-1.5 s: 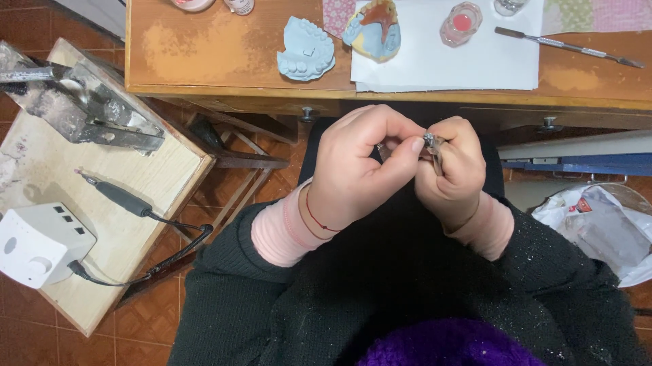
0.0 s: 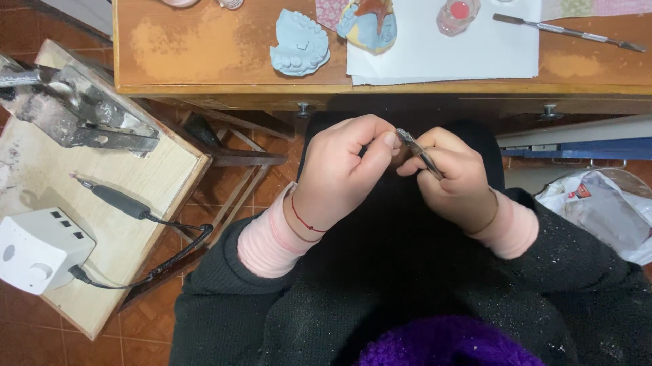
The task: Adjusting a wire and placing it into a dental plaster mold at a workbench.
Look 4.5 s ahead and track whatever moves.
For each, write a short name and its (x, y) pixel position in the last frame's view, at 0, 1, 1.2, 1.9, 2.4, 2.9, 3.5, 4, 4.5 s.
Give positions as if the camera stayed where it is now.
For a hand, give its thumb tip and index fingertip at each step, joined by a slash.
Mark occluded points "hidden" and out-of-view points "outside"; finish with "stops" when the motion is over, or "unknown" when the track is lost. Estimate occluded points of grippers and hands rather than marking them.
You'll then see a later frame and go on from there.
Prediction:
metal pliers: (420, 154) (443, 192) (446, 193) outside outside outside hidden hidden hidden
small bent wire clasp: (397, 137) (427, 182) (432, 182) (434, 91) (428, 90) (401, 111) (359, 121) (353, 88) (331, 86)
left hand: (391, 136)/(394, 140) (420, 185)/(423, 182) (425, 189)/(427, 185) (426, 93)/(421, 86) (419, 89)/(417, 75) (392, 111)/(388, 102) (357, 128)/(366, 132) (345, 115)/(346, 103) (342, 111)/(339, 100)
right hand: (424, 162)/(406, 166) (445, 220)/(470, 219) (452, 227)/(477, 222) (650, 74)/outside outside outside (370, 125)/(363, 116) (371, 79)/(366, 65) (362, 111)/(336, 77)

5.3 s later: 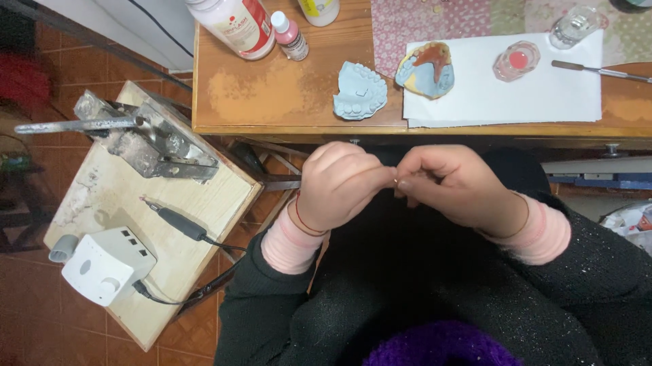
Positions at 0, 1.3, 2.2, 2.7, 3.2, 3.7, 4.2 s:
small bent wire clasp: (395, 182) (372, 118) stops
left hand: (387, 181)/(390, 172) (368, 124)/(366, 109) (372, 125)/(362, 111) (366, 123)/(360, 114) (360, 124)/(360, 115) (363, 124)/(359, 118) (371, 127)/(358, 121)
right hand: (401, 184)/(398, 186) (375, 119)/(387, 120) (378, 117)/(375, 101) (375, 118)/(375, 109) (374, 124)/(378, 116) (378, 126)/(374, 111) (378, 124)/(380, 115)

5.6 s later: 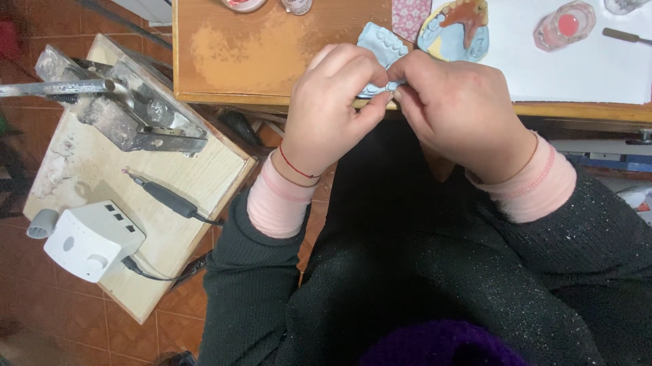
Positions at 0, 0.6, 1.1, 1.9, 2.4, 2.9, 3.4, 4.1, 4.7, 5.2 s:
light blue plaster dental mold: (382, 50) (382, 49) (382, 50) (384, 50) (383, 51) (382, 52) (382, 53) (382, 55) (385, 62) (385, 63)
left hand: (386, 94)/(376, 84) (387, 92)/(377, 81) (384, 96)/(377, 86) (385, 95)/(378, 85) (384, 93)/(373, 71) (384, 93)/(373, 74) (382, 95)/(371, 73) (385, 94)/(372, 73) (385, 96)/(370, 77) (363, 76)/(353, 58)
right hand: (395, 89)/(403, 82) (397, 88)/(400, 77) (399, 95)/(399, 83) (399, 93)/(404, 86) (397, 94)/(400, 82) (396, 94)/(393, 81) (397, 95)/(389, 82) (398, 95)/(396, 75) (404, 96)/(402, 63) (440, 66)/(436, 56)

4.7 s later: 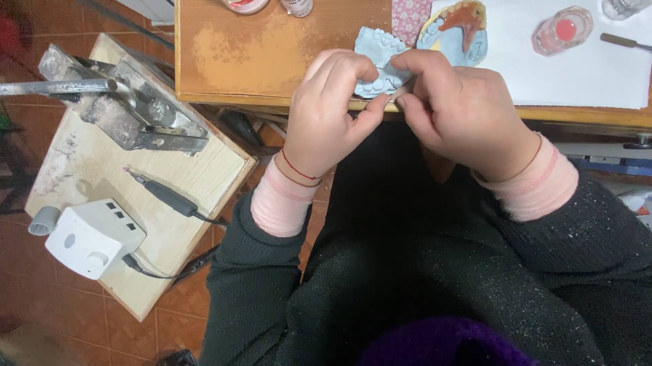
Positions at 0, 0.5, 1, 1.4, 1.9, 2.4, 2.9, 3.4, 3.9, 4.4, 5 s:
light blue plaster dental mold: (383, 61) (383, 62) (379, 58) (372, 56) (358, 66) (358, 65) (360, 64) (366, 64) (371, 58) (370, 59) (372, 64)
left hand: (384, 95)/(369, 76) (361, 75)/(352, 57) (365, 90)/(349, 65) (361, 90)/(353, 69) (358, 87)/(346, 67) (355, 85)/(345, 67) (355, 83)/(347, 63) (357, 84)/(349, 65) (358, 85)/(345, 63) (355, 85)/(341, 62) (357, 82)/(346, 68)
right hand: (402, 95)/(400, 62) (438, 65)/(434, 55) (405, 39)/(405, 31) (393, 39)/(391, 31) (387, 62)/(367, 54) (379, 42)/(372, 38) (358, 45)/(356, 33) (356, 41)/(357, 33) (356, 28)/(359, 23) (348, 39)/(339, 33) (354, 51)/(349, 44)

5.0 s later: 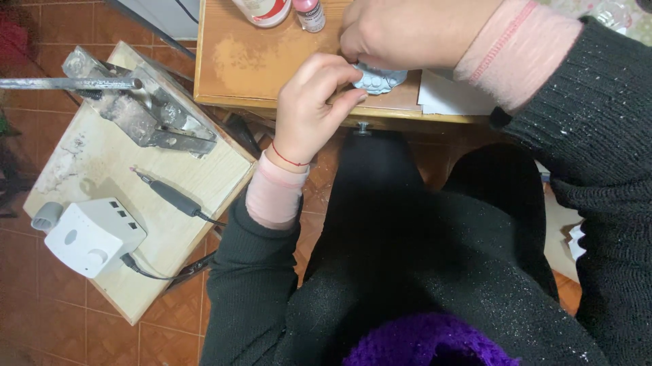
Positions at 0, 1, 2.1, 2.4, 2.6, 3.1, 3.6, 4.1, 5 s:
light blue plaster dental mold: (379, 74) (381, 72) (377, 78) (375, 80) (377, 76) (375, 66) (387, 63) (383, 59) (380, 62)
left hand: (363, 92)/(355, 77) (364, 93)/(355, 78) (362, 92)/(352, 78) (361, 92)/(350, 78) (360, 94)/(351, 79) (358, 95)/(347, 78) (387, 106)/(388, 77) (390, 97)/(386, 79) (382, 103)/(384, 80)
right hand: (362, 63)/(357, 57) (359, 56)/(357, 53) (362, 73)/(359, 65) (358, 74)/(354, 63) (355, 66)/(352, 53) (398, 27)/(400, 28) (457, 90)/(450, 74) (414, 95)/(406, 80) (402, 91)/(410, 77)

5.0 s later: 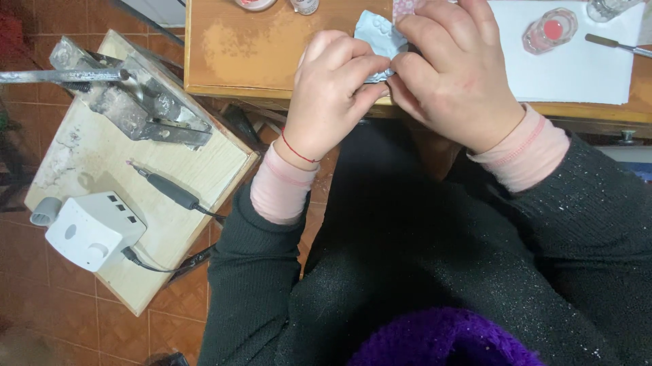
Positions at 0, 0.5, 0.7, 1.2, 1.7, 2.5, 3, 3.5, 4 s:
right hand: (403, 75)/(411, 59) (406, 76)/(414, 67) (401, 77)/(415, 66) (406, 76)/(415, 61) (405, 74)/(415, 61) (404, 80)/(410, 68) (403, 80)/(406, 68) (403, 82)/(409, 71) (403, 80)/(410, 76)

